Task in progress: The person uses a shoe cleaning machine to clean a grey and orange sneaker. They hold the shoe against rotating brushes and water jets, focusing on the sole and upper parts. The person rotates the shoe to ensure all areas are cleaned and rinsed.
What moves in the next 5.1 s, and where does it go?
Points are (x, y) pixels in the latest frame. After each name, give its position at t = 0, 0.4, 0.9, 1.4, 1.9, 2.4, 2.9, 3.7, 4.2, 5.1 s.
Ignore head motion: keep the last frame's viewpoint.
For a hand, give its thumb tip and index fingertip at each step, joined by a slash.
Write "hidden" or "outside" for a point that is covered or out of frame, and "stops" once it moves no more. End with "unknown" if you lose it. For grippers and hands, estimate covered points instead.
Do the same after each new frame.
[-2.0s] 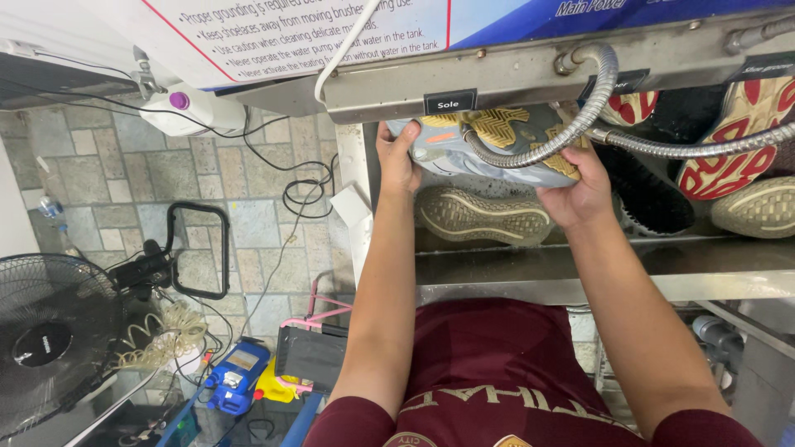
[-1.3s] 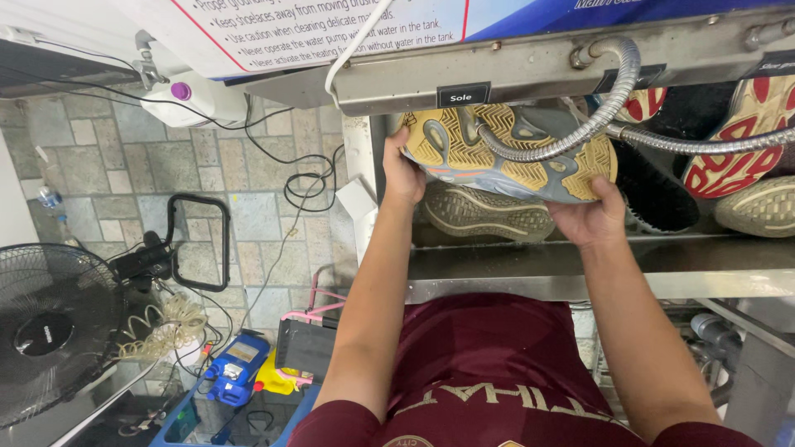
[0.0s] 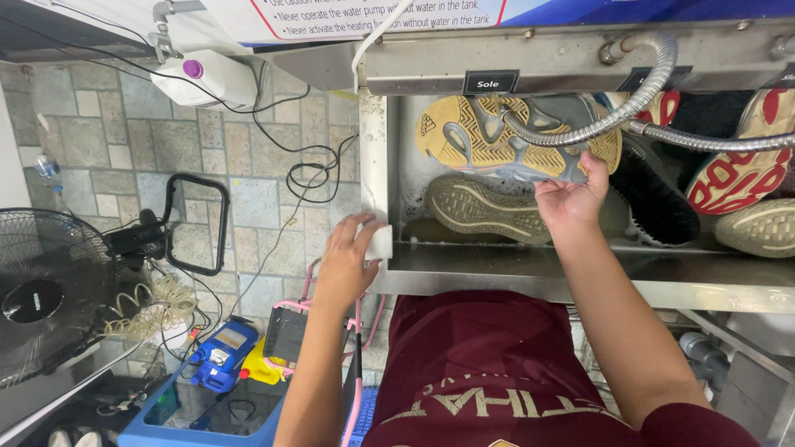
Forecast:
grey and orange sneaker with tan sole: (517, 140) (498, 131) (486, 131) (478, 130) (471, 129) (476, 129) (493, 133) (535, 170) (556, 201) (502, 157)
left hand: (379, 264)/(382, 220) (405, 149)/(386, 117) (408, 104)/(431, 100) (404, 121)/(422, 104) (394, 114)/(421, 100) (401, 120)/(422, 102) (412, 137)/(424, 114) (441, 180)/(452, 156) (515, 271)/(492, 232) (440, 134)/(447, 127)
right hand: (588, 156)/(572, 140) (578, 134)/(562, 134) (570, 101)/(551, 95) (564, 108)/(548, 93) (557, 96)/(540, 83) (561, 101)/(542, 93) (569, 126)/(548, 110) (634, 188)/(593, 157) (564, 218)/(564, 177) (593, 158)/(552, 142)

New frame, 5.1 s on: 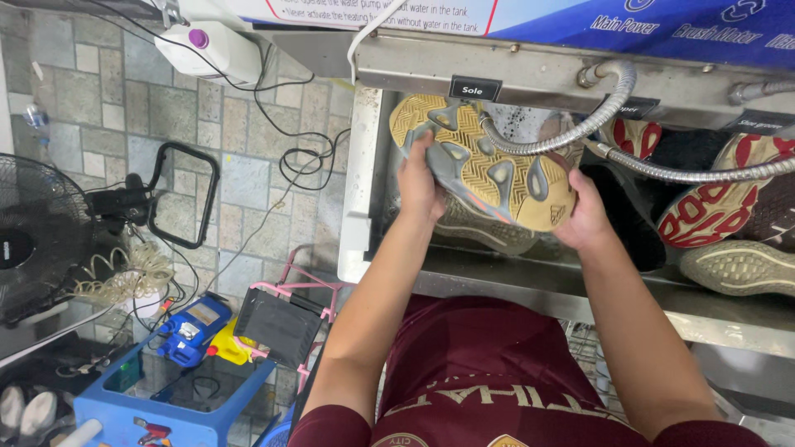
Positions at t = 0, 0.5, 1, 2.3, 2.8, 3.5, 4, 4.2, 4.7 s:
grey and orange sneaker with tan sole: (482, 164) (479, 140) (490, 134) (481, 141) (479, 168) (452, 181) (496, 194) (491, 197) (607, 206)
left hand: (425, 135)/(435, 129) (403, 96)/(423, 100) (391, 79)/(419, 80) (393, 104)/(419, 90) (417, 169)/(419, 155) (388, 203)/(393, 182) (416, 181)/(424, 174) (423, 185)/(432, 179) (529, 162)/(543, 163)
right hand: (565, 174)/(531, 155) (551, 136)/(519, 140) (549, 124)/(522, 118) (555, 154)/(528, 142) (557, 203)/(547, 163) (527, 187)/(512, 157) (576, 207)/(566, 180) (597, 209)/(606, 189) (702, 250)/(655, 216)

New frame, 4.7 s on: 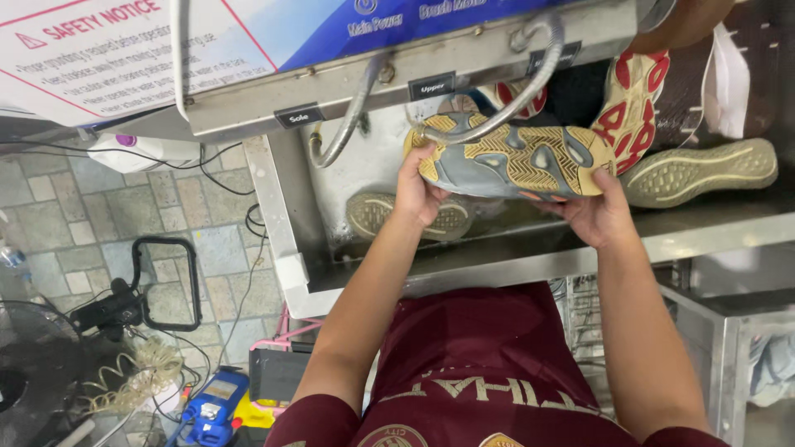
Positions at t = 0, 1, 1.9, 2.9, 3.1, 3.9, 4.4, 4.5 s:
grey and orange sneaker with tan sole: (509, 161) (550, 123) (551, 117) (559, 113) (552, 115) (563, 153) (546, 153) (541, 146)
left hand: (427, 145)/(443, 141) (428, 110)/(447, 108) (426, 96)/(444, 88) (430, 90)/(452, 85) (426, 93)/(448, 84) (492, 159)/(484, 145) (455, 141)/(458, 131) (449, 127)/(456, 120)
right hand: (600, 173)/(558, 154) (628, 94)/(587, 98) (621, 98)/(589, 97) (632, 96)/(604, 89) (623, 98)/(598, 92) (653, 173)/(628, 136) (632, 182)/(621, 138) (629, 173)/(609, 138)

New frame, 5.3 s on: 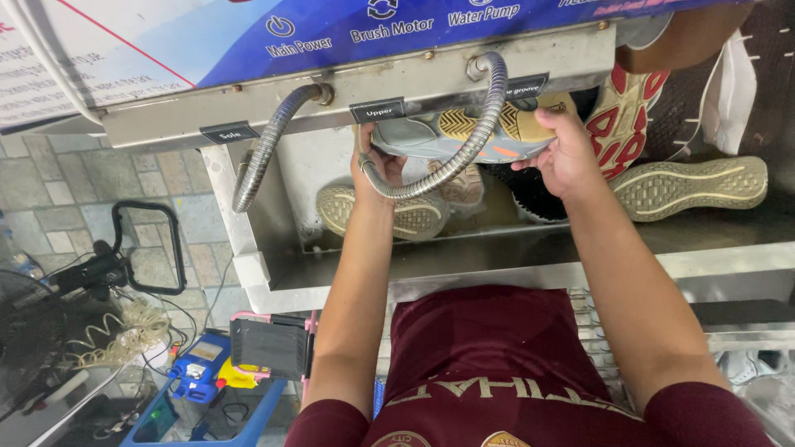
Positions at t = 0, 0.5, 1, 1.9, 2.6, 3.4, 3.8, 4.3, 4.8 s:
grey and orange sneaker with tan sole: (472, 137) (469, 143) (461, 144) (525, 124) (495, 131) (521, 116) (523, 117) (517, 123) (512, 122)
left hand: (365, 125)/(380, 123) (360, 122)/(381, 120) (353, 120)/(371, 114) (419, 95)/(427, 93) (391, 99)/(397, 96) (407, 85)/(419, 87) (405, 90)/(418, 91) (401, 93)/(419, 93) (398, 93)/(410, 95)
right hand: (544, 116)/(524, 107) (539, 129)/(524, 110) (528, 128)/(519, 108) (599, 99)/(573, 89) (559, 102)/(541, 94) (587, 89)/(571, 77) (590, 91)/(571, 80) (585, 93)/(564, 84) (563, 95)/(567, 76)

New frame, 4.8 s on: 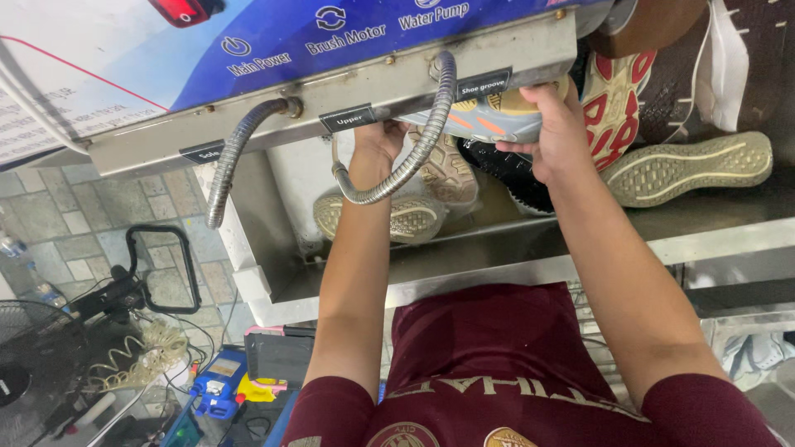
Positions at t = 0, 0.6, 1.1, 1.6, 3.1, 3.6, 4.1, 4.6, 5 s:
grey and orange sneaker with tan sole: (487, 119) (466, 182) (453, 209) (458, 218) (432, 149) (434, 148) (451, 148) (438, 141) (444, 142)
left hand: (374, 98)/(386, 99) (374, 197)/(385, 183) (373, 233)/(366, 204) (370, 240)/(350, 203) (388, 180)/(392, 170) (394, 178)/(396, 167) (409, 189)/(411, 174) (402, 169)/(402, 159) (407, 175)/(407, 163)
right hand: (528, 91)/(534, 70) (548, 196)/(555, 143) (555, 220)/(553, 163) (562, 208)/(547, 155) (508, 74)/(489, 80) (513, 75)/(499, 83) (533, 78)/(514, 71) (524, 53)/(499, 66) (526, 62)/(500, 67)

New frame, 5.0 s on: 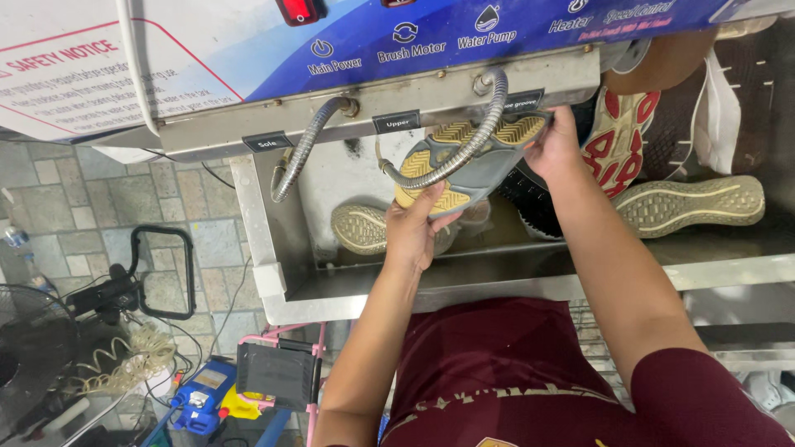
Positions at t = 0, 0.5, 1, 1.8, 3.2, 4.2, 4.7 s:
grey and orange sneaker with tan sole: (470, 161) (479, 165) (472, 157) (459, 153) (516, 221) (516, 139) (510, 147)
left hand: (435, 188)/(434, 177) (445, 186)/(444, 175) (440, 172)/(442, 164) (427, 154)/(430, 151) (430, 242)/(418, 210) (417, 116)/(428, 110) (414, 111)/(427, 107)
right hand: (552, 95)/(526, 97) (564, 102)/(536, 100) (560, 87)/(530, 91) (551, 80)/(526, 88) (621, 224)/(633, 165) (582, 142)/(557, 140) (563, 164)/(542, 156)

